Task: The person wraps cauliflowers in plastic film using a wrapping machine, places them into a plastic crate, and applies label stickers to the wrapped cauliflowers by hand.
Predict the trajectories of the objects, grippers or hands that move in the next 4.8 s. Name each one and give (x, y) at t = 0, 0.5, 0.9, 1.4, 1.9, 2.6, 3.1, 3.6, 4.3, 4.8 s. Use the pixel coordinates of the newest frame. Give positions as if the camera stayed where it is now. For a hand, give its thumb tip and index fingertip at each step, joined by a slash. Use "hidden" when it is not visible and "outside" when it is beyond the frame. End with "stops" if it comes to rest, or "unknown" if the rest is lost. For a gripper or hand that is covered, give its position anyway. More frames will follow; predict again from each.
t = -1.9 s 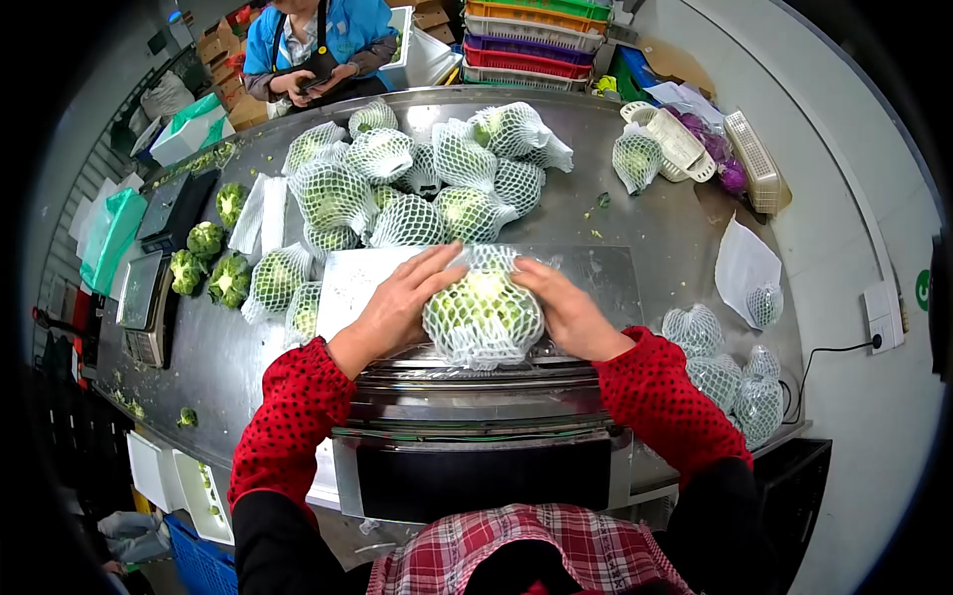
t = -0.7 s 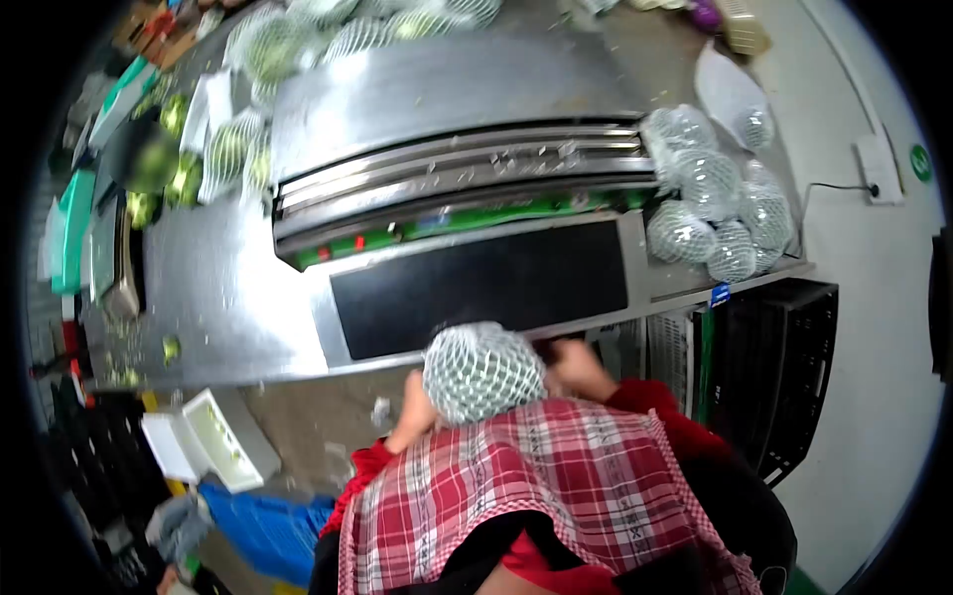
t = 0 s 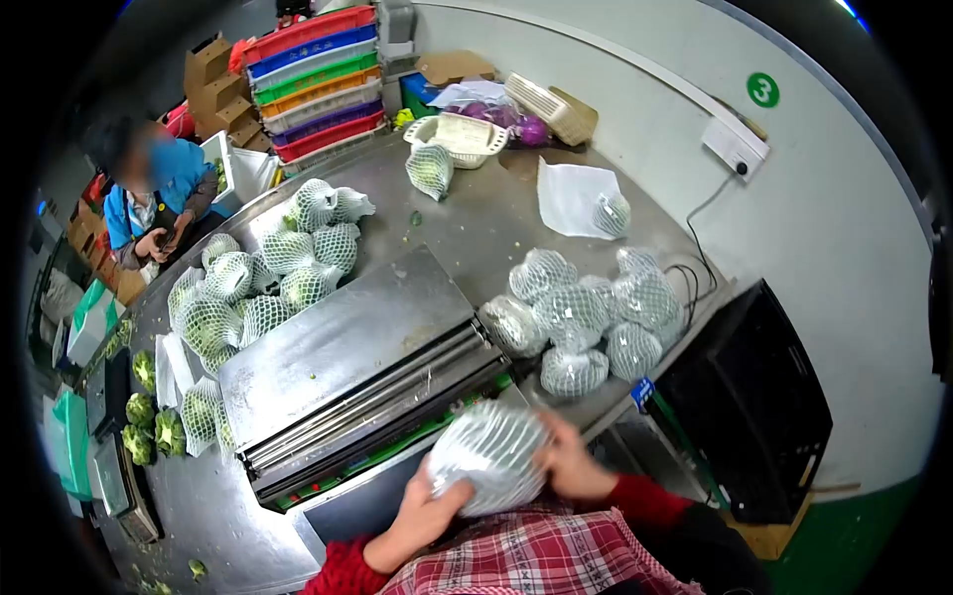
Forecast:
netted cauliflower: (488, 455) hidden hidden hidden (568, 207) stops
netted cauliflower: (429, 170) (429, 170) (429, 170) (402, 189) (294, 366) (279, 373) (320, 365) (377, 500) (433, 554) (489, 573)
left hand: (470, 485)/(461, 450) (361, 290)/(336, 271) (363, 285)/(339, 277) (357, 284)/(332, 274) (287, 394)/(262, 370) (252, 491)/(261, 511) (267, 377)/(276, 346) (358, 538)/(333, 491) (360, 591)/outside (465, 559)/(444, 546)
right hand: (535, 434)/(513, 418) (583, 227)/(596, 223) (430, 160)/(447, 154) (425, 176)/(427, 185) (326, 380)/(345, 381) (436, 401)/(455, 423) (346, 334)/(327, 316) (407, 475)/(388, 462) (489, 486)/(497, 500) (450, 559)/(429, 542)

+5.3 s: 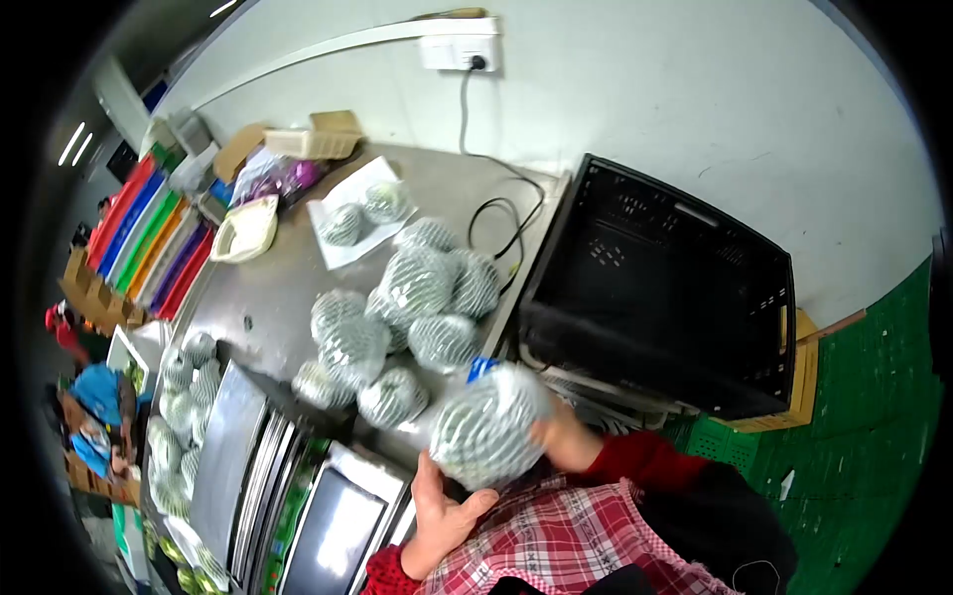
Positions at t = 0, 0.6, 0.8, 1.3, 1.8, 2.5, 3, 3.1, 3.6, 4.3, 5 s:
netted cauliflower: (344, 225) (344, 225) (344, 225) (344, 225) (352, 218) (515, 187) (689, 255) (690, 256) (685, 249) stops
netted cauliflower: (488, 428) (594, 227) stops
netted cauliflower: (354, 348) (400, 284) (543, 209) (636, 247) hidden hidden (637, 243) stops
netted cauliflower: (386, 202) (386, 202) (386, 202) (386, 202) (387, 199) (651, 208) (711, 294) (707, 299) (709, 265) (742, 225) (709, 263)
netted cauliflower: (444, 341) (444, 341) (444, 341) (444, 341) (444, 341) (444, 341) (444, 341) (444, 341) (444, 341) (680, 227) (737, 299)
left hand: (494, 489)/(452, 442) (450, 275)/(422, 229) (590, 219)/(561, 153) (550, 235)/(542, 205) (367, 233)/(338, 202) (494, 179)/(488, 168) (699, 256)/(677, 245) (697, 255)/(674, 240) (597, 219)/(577, 181) (684, 237)/(664, 202) (706, 290)/(722, 264)
right hand: (535, 410)/(509, 388) (610, 212)/(625, 227) (647, 215)/(633, 212) (670, 242)/(657, 251) (406, 201)/(406, 170) (685, 189)/(659, 183) (745, 284)/(731, 290) (736, 287)/(725, 296) (713, 247)/(718, 243) (708, 236)/(716, 225) (755, 313)/(743, 309)

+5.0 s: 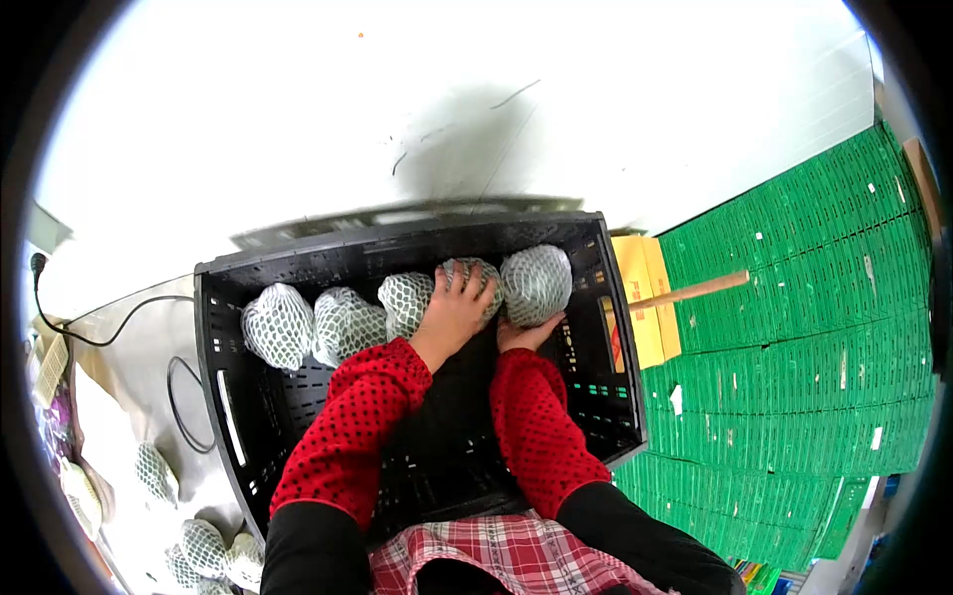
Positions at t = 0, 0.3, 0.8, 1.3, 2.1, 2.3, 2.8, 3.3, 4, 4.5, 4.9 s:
netted cauliflower: (407, 302) (406, 310) (417, 309) (408, 301) (413, 290) (400, 339) (408, 319) stops
netted cauliflower: (247, 561) (247, 561) (247, 561) (247, 561) (247, 561) (247, 561) (244, 578) (360, 404) (373, 436) (334, 385) (377, 452)
netted cauliflower: (203, 546) (203, 546) (203, 546) (203, 546) (203, 546) (203, 546) (206, 547) (177, 539) (325, 457) (310, 461) (310, 461)
strip of blue and white labels: (307, 569) (307, 569) (307, 569) (307, 569) (307, 569) (307, 569) (307, 569) (307, 569) (307, 569) (371, 567) (353, 591)
left hand: (480, 320)/(492, 275) (463, 352)/(475, 307) (407, 359)/(401, 299) (368, 348)/(359, 291) (376, 355)/(358, 319) (229, 499)/(176, 479) (218, 559)/(182, 550) (201, 580)/(150, 536) (320, 481)/(319, 454) outside/(339, 590) outside
right hand: (571, 310)/(549, 292) (555, 304)/(534, 324) (429, 320)/(470, 305) (398, 343)/(406, 285) (385, 368)/(373, 296) (321, 421)/(302, 368) outside/(212, 554) (376, 389)/(355, 383) (393, 450)/(389, 401) (363, 404)/(347, 348) (374, 456)/(380, 414)

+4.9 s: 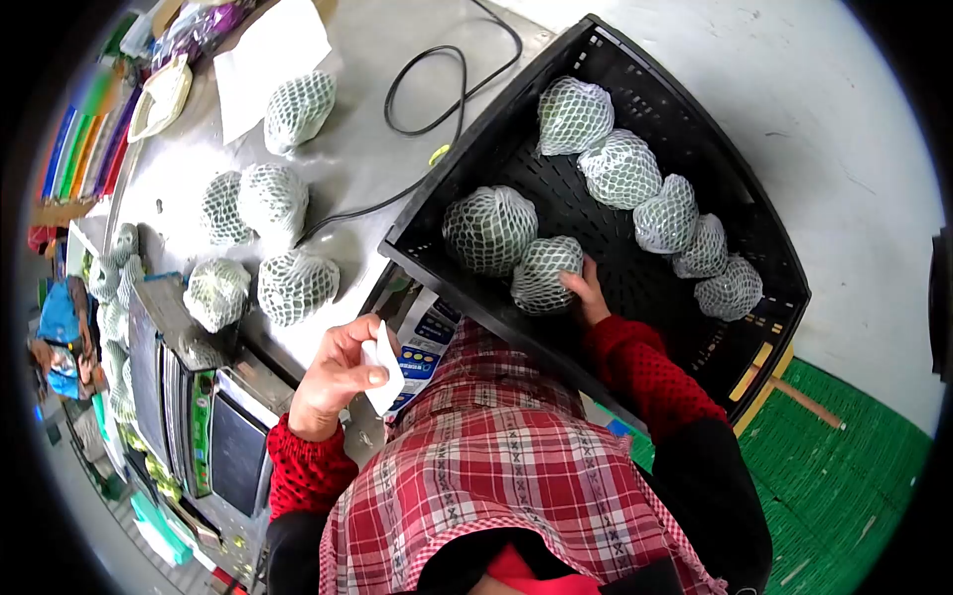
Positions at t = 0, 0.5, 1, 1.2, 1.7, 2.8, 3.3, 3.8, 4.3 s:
netted cauliflower: (546, 275) hidden hidden hidden (602, 287) (541, 283) stops
netted cauliflower: (299, 110) (299, 110) (299, 110) (299, 110) (299, 110) (299, 110) (299, 110) (283, 111) (453, 70)
netted cauliflower: (272, 202) (272, 202) (272, 202) (272, 202) (272, 202) (272, 202) (272, 202) (261, 203) (357, 176)
strip of blue and white labels: (390, 364) (456, 343) (413, 333) (389, 334) (361, 331) stops
left hand: (390, 373)/(394, 342) (388, 359)/(412, 295) (366, 360)/(368, 361) (355, 348)/(374, 353) (359, 360)/(342, 357) (486, 253)/(531, 219) (359, 164)/(330, 124) (255, 208)/(236, 174) (348, 164)/(343, 143)
right hand: (564, 274)/(574, 252) (411, 355)/(391, 346) (354, 345)/(351, 331) (344, 335)/(332, 313) (591, 316)/(621, 262) (532, 298)/(574, 270) (553, 259)/(567, 218) (269, 127)/(291, 69) (511, 97)/(530, 29)

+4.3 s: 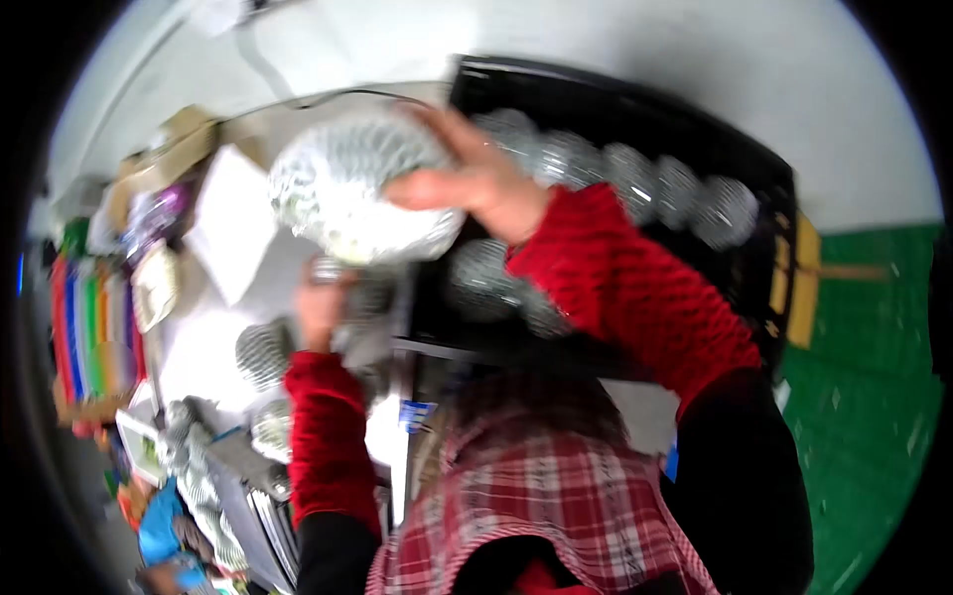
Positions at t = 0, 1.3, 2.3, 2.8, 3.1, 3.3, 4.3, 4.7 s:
netted cauliflower: (366, 189) (638, 303) (690, 311) (640, 303) (644, 304) (647, 304) (662, 305) (662, 305)
netted cauliflower: (354, 286) (588, 310) (606, 295) stops
netted cauliflower: (340, 397) (340, 397) (669, 226) (674, 302) (680, 304) (686, 306) (711, 316) (711, 316)
strip of blue and white labels: (417, 416) (417, 416) (417, 416) (417, 416) (417, 416) (417, 416) (504, 453) (555, 418)
blue and white label sticker: hidden hidden hidden hidden hidden hidden (498, 467) (484, 290)
left hand: (342, 280)/(329, 265) (611, 268)/(601, 265) (649, 306)/(619, 234) (639, 315)/(652, 284) (664, 307)/(667, 285) (658, 295)/(648, 263) (492, 487)/(483, 492) (566, 446)/(560, 439)
right hand: (406, 195)/(403, 120) (650, 321)/(664, 283) (697, 232)/(683, 191) (666, 307)/(668, 279) (677, 294)/(668, 267) (688, 294)/(672, 259) (509, 487)/(485, 464) (495, 276)/(488, 264)

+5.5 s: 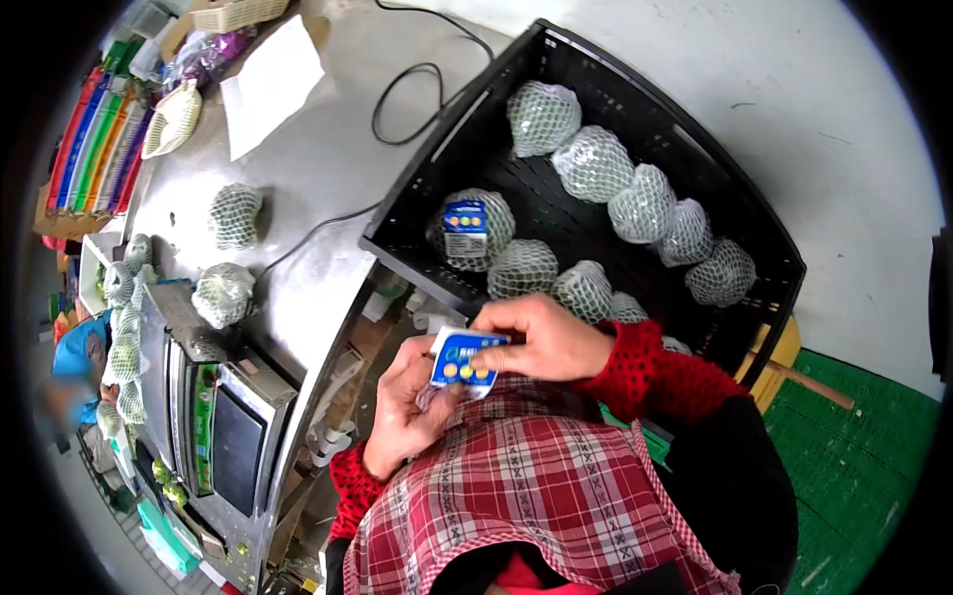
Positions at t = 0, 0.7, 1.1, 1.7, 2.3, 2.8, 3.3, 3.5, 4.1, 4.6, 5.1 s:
strip of blue and white labels: (465, 364) (468, 367) (496, 375) (496, 365) (531, 397) (536, 369) (556, 407) (596, 401) (593, 378) (603, 395) (593, 360)
blue and white label sticker: (468, 361) (531, 274) stops
blue and white label sticker: hidden (488, 345) (539, 366) (602, 300) (625, 306) stops
blue and white label sticker: hidden hidden hidden (580, 355) (617, 395) (646, 334) (672, 335) stops
blue and white label sticker: hidden hidden hidden hidden hidden (615, 366) (625, 401) (713, 347) (688, 368) (700, 380) (700, 380)
blue and white label sticker: hidden hidden hidden hidden hidden hidden hidden (643, 396) (644, 378) (693, 353) (718, 283)
left hand: (461, 384)/(461, 368) (478, 391)/(472, 377) (523, 398)/(524, 373) (551, 390)/(547, 385) (586, 416)/(598, 400) (578, 402)/(589, 386) (610, 425)/(623, 403) (610, 431)/(611, 416) (614, 411)/(629, 393) (630, 425)/(636, 408) (617, 400)/(625, 383)
right hand: (480, 367)/(472, 337) (537, 280)/(546, 234) (562, 360)/(553, 337) (609, 309)/(628, 279) (615, 404)/(617, 389) (643, 345)/(664, 306) (632, 410)/(634, 396) (726, 342)/(727, 338) (673, 387)/(686, 357) (719, 348)/(725, 340) (718, 293)/(728, 262)

